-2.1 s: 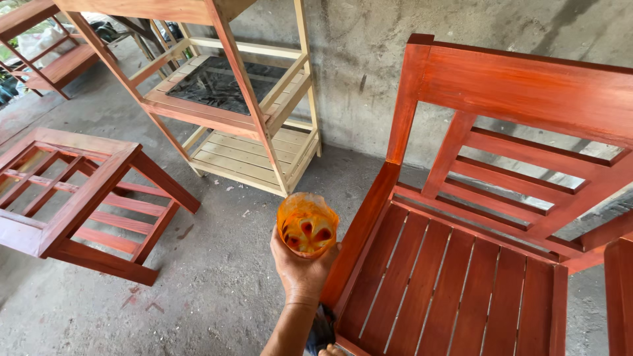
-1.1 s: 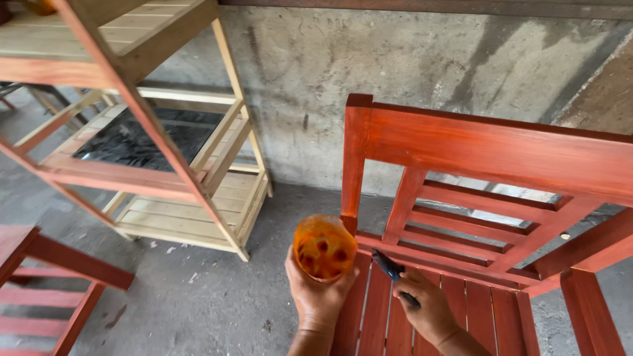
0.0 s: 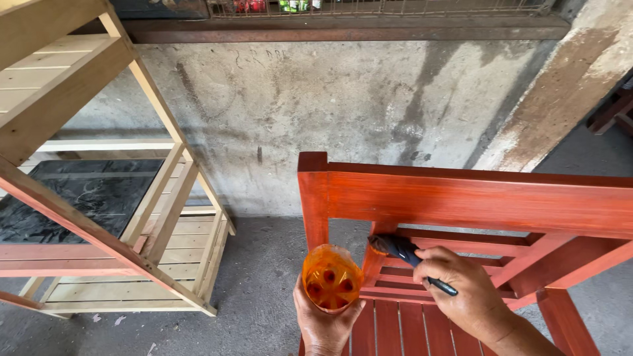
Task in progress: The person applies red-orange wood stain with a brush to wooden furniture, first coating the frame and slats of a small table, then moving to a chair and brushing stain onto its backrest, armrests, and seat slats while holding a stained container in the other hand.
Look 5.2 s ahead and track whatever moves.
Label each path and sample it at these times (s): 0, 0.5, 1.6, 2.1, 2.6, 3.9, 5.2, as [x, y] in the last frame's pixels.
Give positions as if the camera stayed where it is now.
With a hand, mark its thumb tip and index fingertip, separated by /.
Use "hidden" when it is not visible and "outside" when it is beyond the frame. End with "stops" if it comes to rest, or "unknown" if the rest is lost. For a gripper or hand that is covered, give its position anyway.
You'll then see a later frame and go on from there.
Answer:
orange-stained plastic container: [331, 279] [348, 282] [370, 284] [343, 281] [356, 275] [357, 274] [348, 279]
dark-handled paintbrush: [408, 256] [420, 262] [503, 286] [432, 275] [414, 260] [483, 257] [408, 274]
left hand: [362, 300]/[308, 266] [379, 304]/[320, 270] [401, 311]/[343, 273] [373, 307]/[317, 266] [384, 301]/[329, 260] [389, 302]/[327, 259] [378, 307]/[318, 261]
right hand: [424, 282]/[422, 277] [426, 284]/[434, 281] [491, 299]/[502, 302] [436, 289]/[443, 290] [418, 296]/[414, 288] [487, 283]/[482, 275] [425, 306]/[417, 301]

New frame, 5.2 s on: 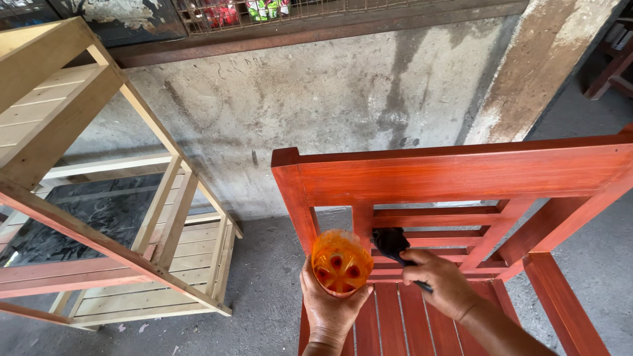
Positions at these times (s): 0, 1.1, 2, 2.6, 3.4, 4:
orange-stained plastic container: [340, 263] [341, 266] [372, 266] [381, 268] [369, 266] [410, 260]
dark-handled paintbrush: [399, 253] [417, 259] [474, 253] [496, 254] [467, 231] [527, 303]
left hand: [370, 286]/[312, 249] [369, 286]/[311, 253] [399, 292]/[344, 251] [409, 295]/[354, 252] [396, 292]/[341, 255] [436, 289]/[381, 245]
right hand: [417, 282]/[408, 278] [428, 294]/[420, 289] [477, 289]/[468, 278] [513, 291]/[509, 287] [468, 260]/[464, 253] [547, 311]/[553, 314]

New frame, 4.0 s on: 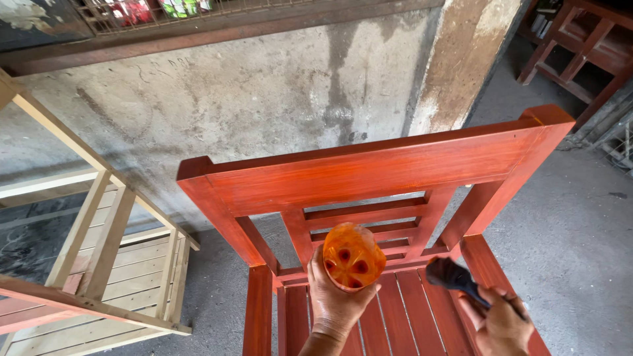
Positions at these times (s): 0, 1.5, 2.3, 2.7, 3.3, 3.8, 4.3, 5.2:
orange-stained plastic container: [352, 257] [381, 255] [376, 275] [378, 274] [394, 263] [368, 265] [364, 286] [335, 300]
dark-handled paintbrush: [467, 284] [470, 233] [451, 274] [444, 267] [473, 236] [442, 244] [446, 253] [375, 294]
left hand: [378, 283]/[323, 245] [402, 288]/[351, 239] [398, 303]/[348, 259] [397, 302]/[352, 259] [417, 293]/[364, 249] [394, 292]/[340, 254] [383, 301]/[339, 267] [345, 326]/[310, 286]
right hand: [484, 289]/[489, 291] [500, 256]/[516, 261] [453, 285]/[460, 286] [453, 276]/[459, 275] [474, 256]/[483, 257] [461, 258]/[457, 259] [461, 263]/[470, 254] [393, 318]/[390, 311]

